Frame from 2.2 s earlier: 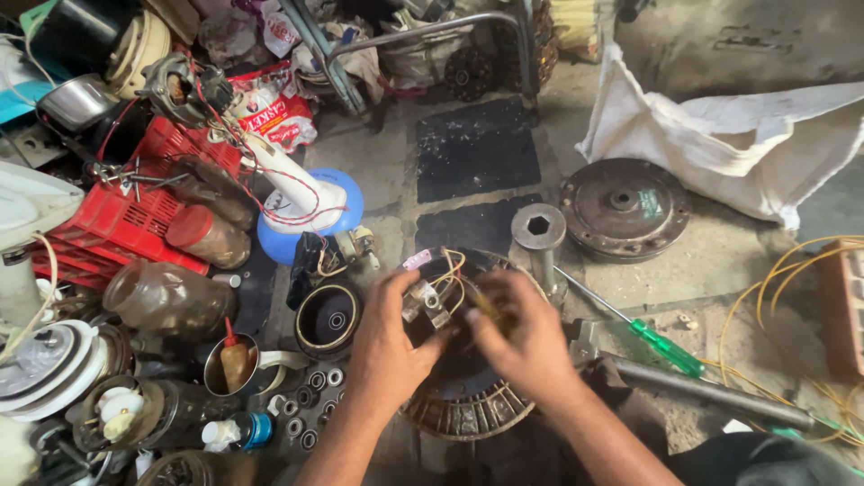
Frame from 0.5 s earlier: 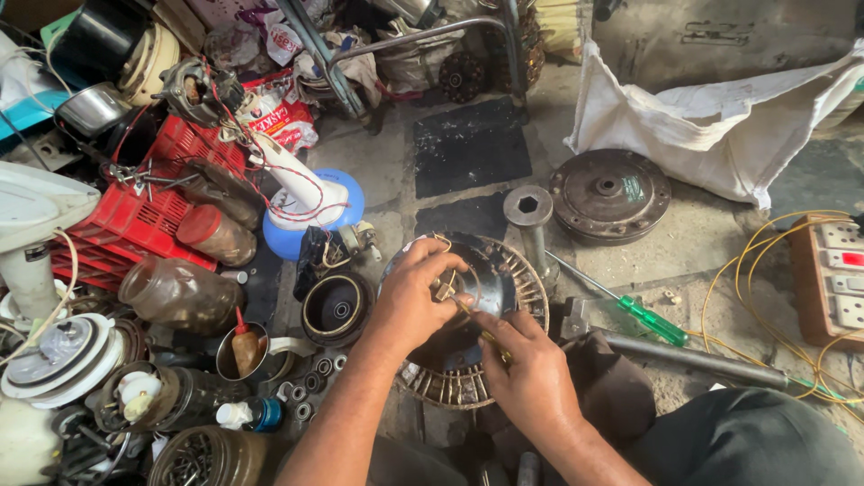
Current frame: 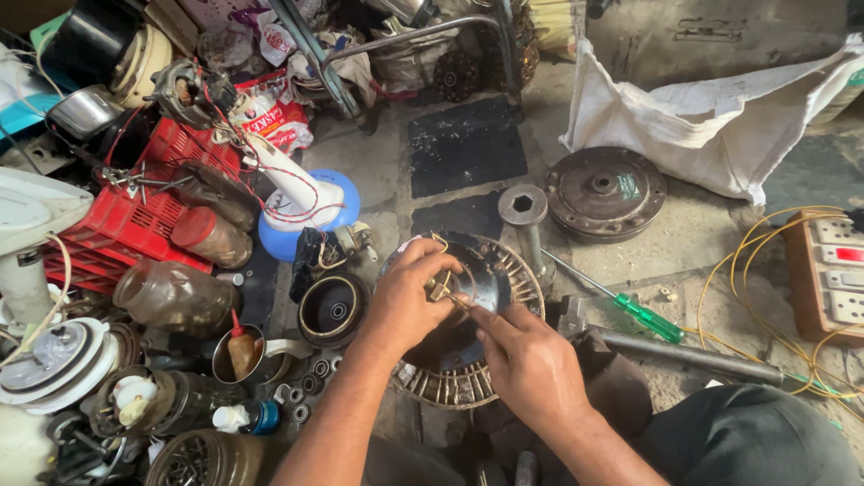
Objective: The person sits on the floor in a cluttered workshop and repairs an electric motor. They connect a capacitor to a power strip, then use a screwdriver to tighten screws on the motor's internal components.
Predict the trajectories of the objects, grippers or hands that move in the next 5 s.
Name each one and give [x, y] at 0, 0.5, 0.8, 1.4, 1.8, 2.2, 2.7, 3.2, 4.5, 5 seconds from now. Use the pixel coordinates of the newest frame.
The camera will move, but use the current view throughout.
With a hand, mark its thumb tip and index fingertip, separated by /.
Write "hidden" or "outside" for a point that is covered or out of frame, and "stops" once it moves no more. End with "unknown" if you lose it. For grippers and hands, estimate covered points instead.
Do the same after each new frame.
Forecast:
yellow-handled screwdriver: [475, 315] [490, 329] [484, 327] [468, 309] [468, 310] [463, 306] [473, 312] [473, 314] [472, 305] [477, 316]
right hand: [484, 335]/[472, 307] [486, 338]/[478, 310] [484, 338]/[475, 311] [487, 335]/[474, 309] [483, 334]/[471, 307] [490, 336]/[471, 306] [484, 326]/[474, 306] [479, 325]/[470, 304] [479, 317]/[481, 312] [478, 330]/[481, 318]

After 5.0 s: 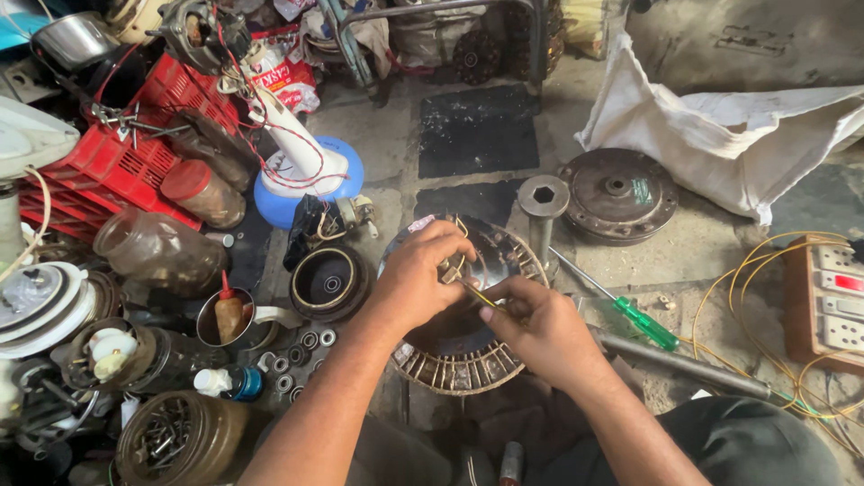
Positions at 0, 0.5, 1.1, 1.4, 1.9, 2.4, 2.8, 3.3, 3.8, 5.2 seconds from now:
yellow-handled screwdriver: [486, 301] [499, 311] [497, 313] [497, 313] [498, 312] [499, 314] [498, 314] [500, 307] [481, 293] [501, 310]

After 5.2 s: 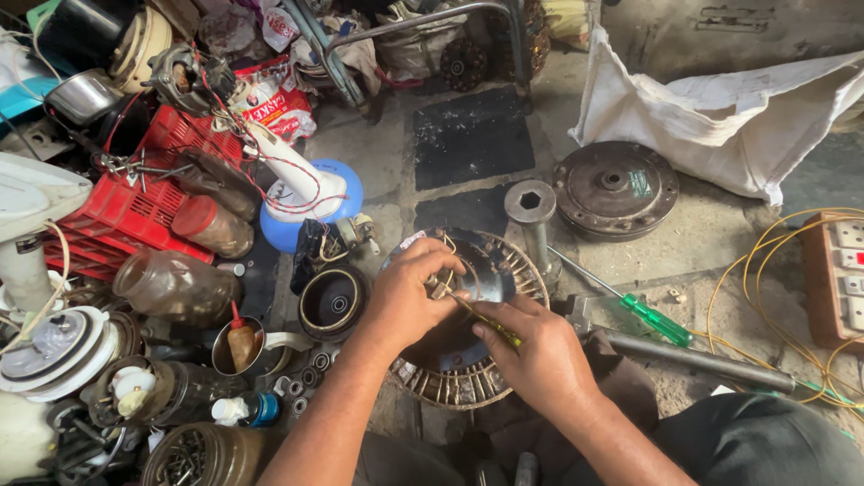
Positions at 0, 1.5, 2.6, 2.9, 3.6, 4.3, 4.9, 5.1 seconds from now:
yellow-handled screwdriver: [490, 323] [507, 322] [486, 312] [489, 313] [493, 317] [478, 305] [475, 307] [485, 314]
right hand: [479, 331]/[472, 306] [499, 329]/[488, 301] [494, 318]/[482, 302] [495, 327]/[483, 303] [494, 333]/[484, 303] [488, 325]/[482, 303] [485, 309]/[478, 308] [484, 321]/[480, 310]

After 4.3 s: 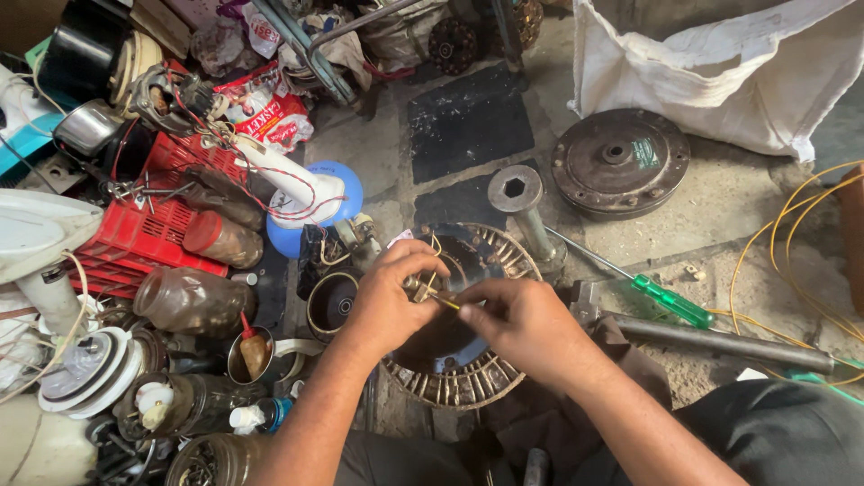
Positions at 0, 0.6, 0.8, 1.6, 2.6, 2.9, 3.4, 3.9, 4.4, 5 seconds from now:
yellow-handled screwdriver: [455, 305] [454, 307] [464, 314] [536, 258] [471, 303] [469, 290] [463, 262] [457, 257] [452, 243] [430, 339]
silver capacitor with wires and connector: [421, 285] [423, 286] [424, 286] [400, 279] [421, 273] [425, 268] [430, 268] [430, 281] [431, 280] [424, 277]
left hand: [440, 300]/[442, 273] [443, 303]/[443, 277] [440, 302]/[444, 275] [438, 300]/[385, 254] [461, 358]/[442, 342] [448, 355]/[438, 352] [400, 362]/[390, 355] [375, 350]/[369, 342] [403, 352]/[397, 349] [407, 357]/[406, 349]
right hand: [465, 326]/[461, 302] [462, 309]/[459, 308] [461, 322]/[460, 309] [506, 278]/[513, 267] [460, 325]/[471, 328] [441, 316]/[455, 303] [432, 287]/[457, 244] [433, 281]/[446, 259] [429, 265]/[443, 244] [433, 351]/[421, 323]

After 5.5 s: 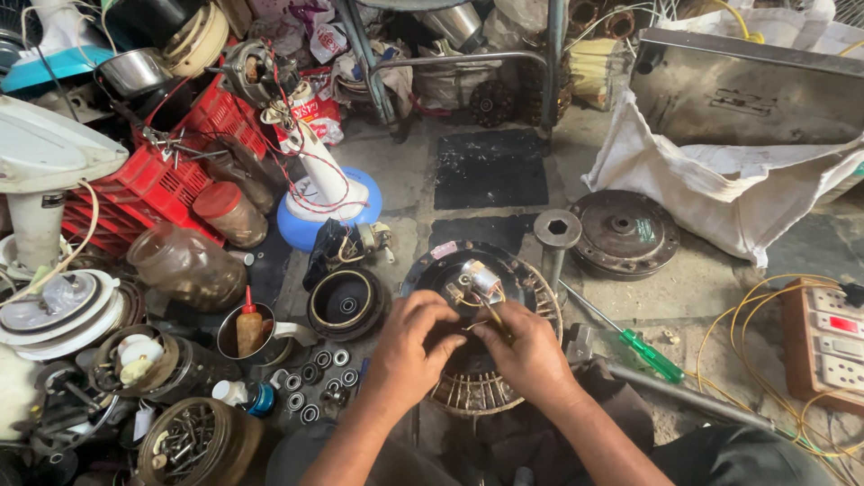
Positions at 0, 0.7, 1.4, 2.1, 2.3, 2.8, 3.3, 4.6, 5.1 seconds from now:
yellow-handled screwdriver: [495, 317] [503, 314] [523, 303] [508, 307] [495, 313] [501, 308] [505, 300] [530, 331] [536, 303]
left hand: [461, 338]/[450, 322] [457, 327]/[450, 316] [485, 312]/[472, 304] [477, 324]/[460, 319] [463, 324]/[451, 309] [466, 325]/[462, 320] [459, 308]/[467, 255] [479, 302]/[463, 248] [487, 302]/[474, 252]
right hand: [479, 330]/[481, 316] [482, 326]/[484, 316] [493, 311]/[491, 305] [481, 320]/[482, 309] [481, 321]/[482, 310] [479, 320]/[482, 310] [485, 310]/[487, 301] [519, 340]/[526, 303] [523, 315]/[522, 308]

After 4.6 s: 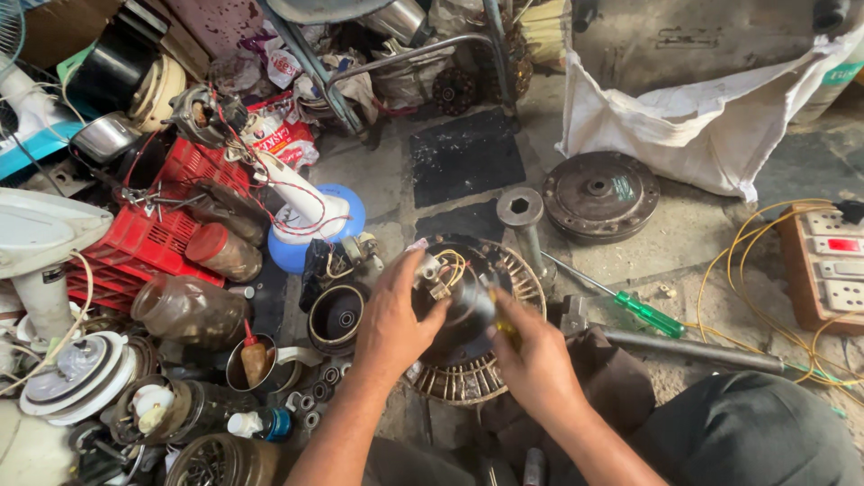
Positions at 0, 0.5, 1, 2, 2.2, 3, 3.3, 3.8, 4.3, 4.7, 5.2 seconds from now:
yellow-handled screwdriver: [501, 320] [506, 291] [484, 266] [475, 270] [475, 273] [471, 281] [471, 281] [469, 282] [483, 268] [471, 317] [480, 319]
left hand: [446, 301]/[419, 250] [456, 299]/[432, 251] [450, 307]/[440, 253] [448, 306]/[435, 252] [447, 308]/[434, 253] [437, 312]/[437, 256] [438, 310]/[435, 256] [438, 311]/[435, 255] [449, 297]/[426, 250] stops
right hand: [491, 332]/[493, 293] [494, 305]/[495, 297] [465, 280]/[466, 286] [457, 283]/[457, 294] [456, 283]/[456, 296] [454, 287]/[451, 292] [454, 288]/[451, 293] [453, 288]/[450, 291] [478, 287]/[471, 272] [478, 331]/[475, 309] [482, 324]/[477, 303]

